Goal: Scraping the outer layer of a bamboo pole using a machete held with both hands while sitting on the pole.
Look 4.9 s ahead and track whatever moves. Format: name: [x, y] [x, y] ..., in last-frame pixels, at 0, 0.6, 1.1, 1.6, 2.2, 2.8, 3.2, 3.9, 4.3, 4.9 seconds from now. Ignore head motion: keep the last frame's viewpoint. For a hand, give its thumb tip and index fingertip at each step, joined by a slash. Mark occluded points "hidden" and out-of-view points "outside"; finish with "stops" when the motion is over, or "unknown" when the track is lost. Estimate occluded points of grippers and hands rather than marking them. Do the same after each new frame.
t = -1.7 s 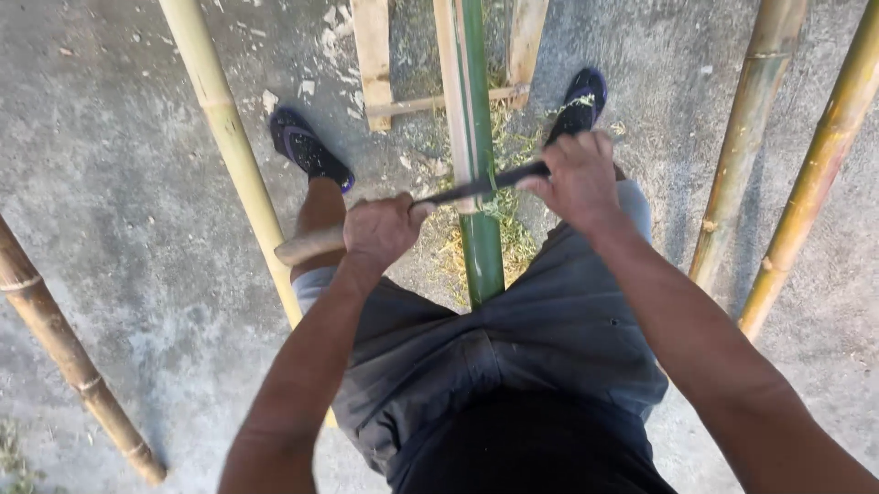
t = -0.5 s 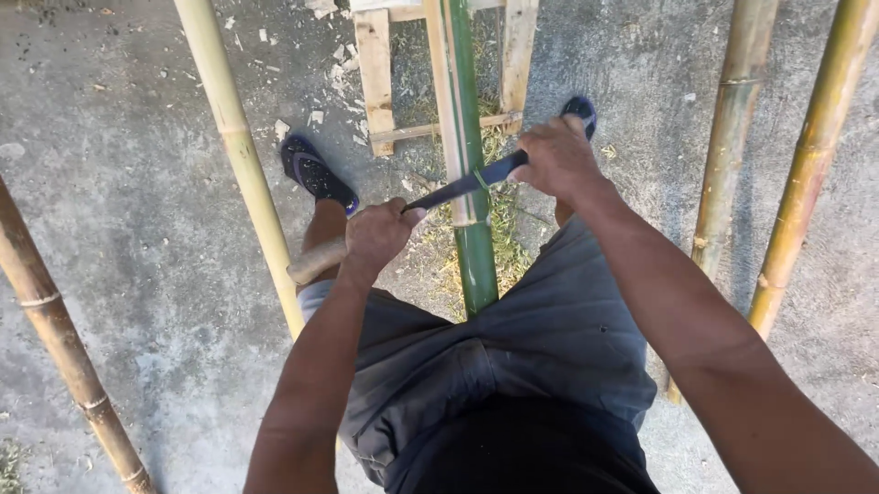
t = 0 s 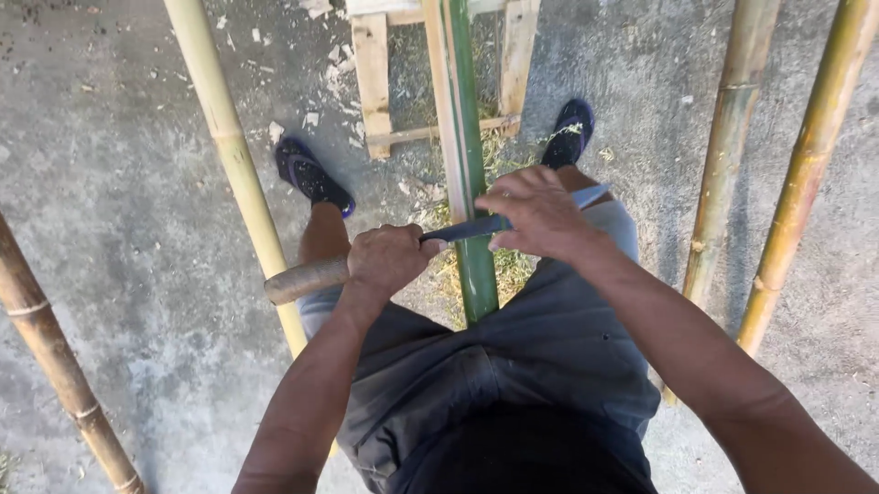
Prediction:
machete with wooden handle: [442, 235] [402, 160] [400, 11] outside [403, 28] [419, 174] [425, 228] outside [390, 9] [386, 2]
left hand: [442, 244]/[414, 246] [381, 180]/[357, 193] [389, 21]/[369, 52] outside [392, 36]/[368, 58] [407, 182]/[383, 197] [414, 238]/[389, 246] outside/[348, 25] [373, 9]/[349, 34] outside/[343, 23]
right hand: [497, 239]/[493, 194] [487, 123]/[490, 66] outside outside [501, 6]/outside [498, 159]/[532, 141] [502, 221]/[534, 195] outside outside outside

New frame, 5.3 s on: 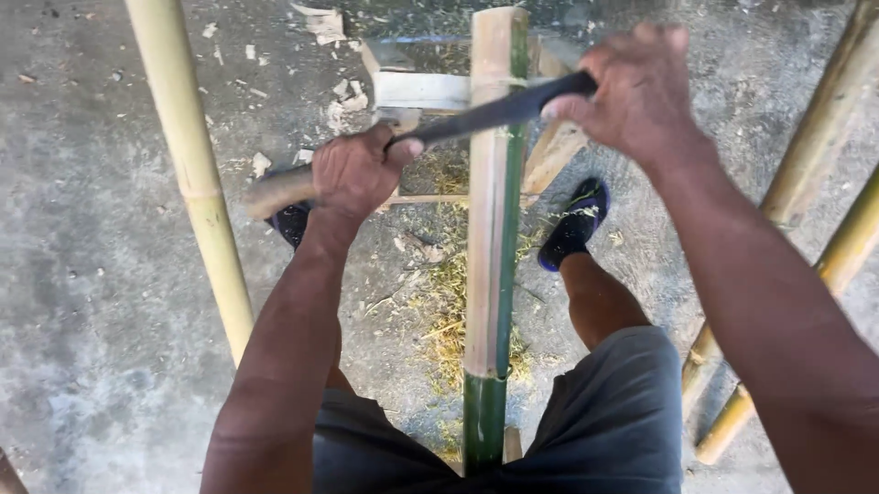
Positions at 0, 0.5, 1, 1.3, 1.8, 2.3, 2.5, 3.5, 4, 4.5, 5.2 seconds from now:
machete with wooden handle: [446, 129] [440, 120] [437, 209] [436, 290] [438, 392] [422, 174] [409, 140] [416, 198] [417, 269] [410, 326] [414, 319]
left hand: [417, 139]/[389, 141] [415, 131]/[392, 133] [408, 227]/[379, 229] [413, 301]/[381, 301] [418, 399]/[388, 390] [395, 192]/[373, 204] [389, 156]/[368, 165] [385, 215]/[358, 225] [392, 277]/[362, 287] [382, 335]/[354, 342] [392, 325]/[361, 335]
right hand: [548, 105]/[579, 88] [540, 87]/[566, 58] [534, 210]/[571, 181] [523, 290]/[565, 271] [525, 413]/[560, 385] [510, 165]/[544, 140] [495, 114]/[522, 100] [510, 228]/[550, 197] [499, 276]/[547, 255] [495, 339]/[541, 316] [502, 325]/[549, 307]

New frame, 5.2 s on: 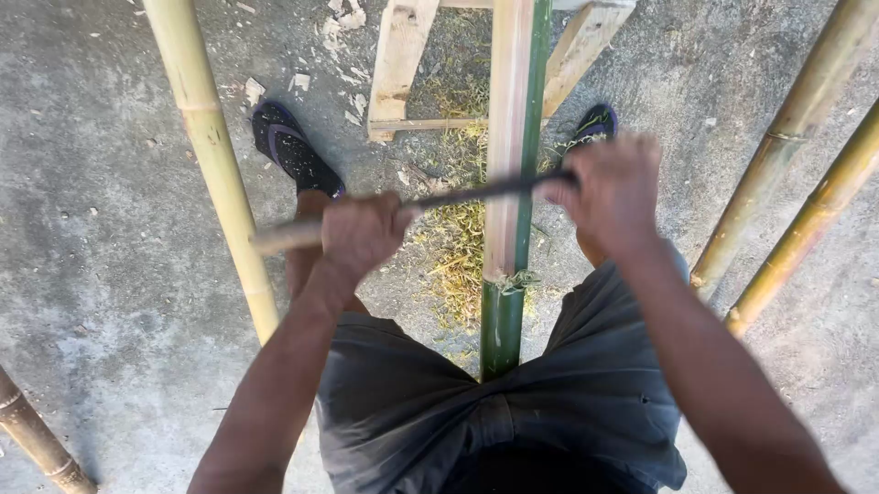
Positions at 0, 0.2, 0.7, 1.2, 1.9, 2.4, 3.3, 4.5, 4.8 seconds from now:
machete with wooden handle: [442, 199] [442, 270] [450, 15] outside [459, 262] outside [469, 276] [495, 252] [496, 261]
left hand: [419, 207]/[386, 223] [424, 272]/[392, 280] [431, 30]/[392, 44] [433, 4]/[392, 6] [434, 269]/[401, 274] [423, 3]/[383, 14] [445, 283]/[418, 276] [478, 267]/[445, 268] [485, 275]/[450, 275]
right hand: [533, 196]/[576, 183] [530, 274]/[566, 252] outside outside [544, 265]/[573, 249] outside [557, 288]/[580, 261] [758, 257]/[802, 231] [704, 287]/[735, 268]

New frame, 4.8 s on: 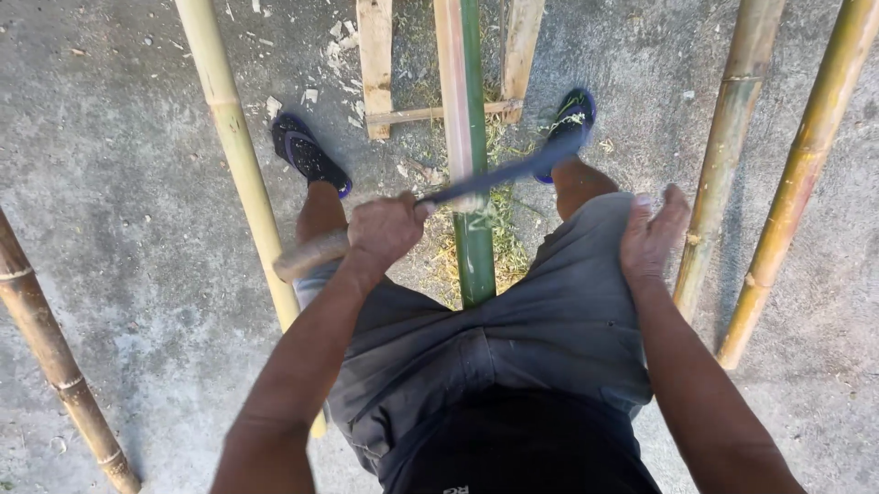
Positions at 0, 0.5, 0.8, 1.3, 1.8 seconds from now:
machete with wooden handle: [442, 195] [445, 206] [405, 226] [424, 182] [472, 201]
left hand: [431, 205]/[406, 214] [429, 217]/[408, 223] [394, 254]/[373, 263] [404, 204]/[387, 216] [452, 213]/[430, 224]
right hand: [643, 198]/[679, 182] [630, 184]/[665, 169] [615, 187]/[643, 171] [477, 227]/[487, 230] [633, 212]/[682, 193]

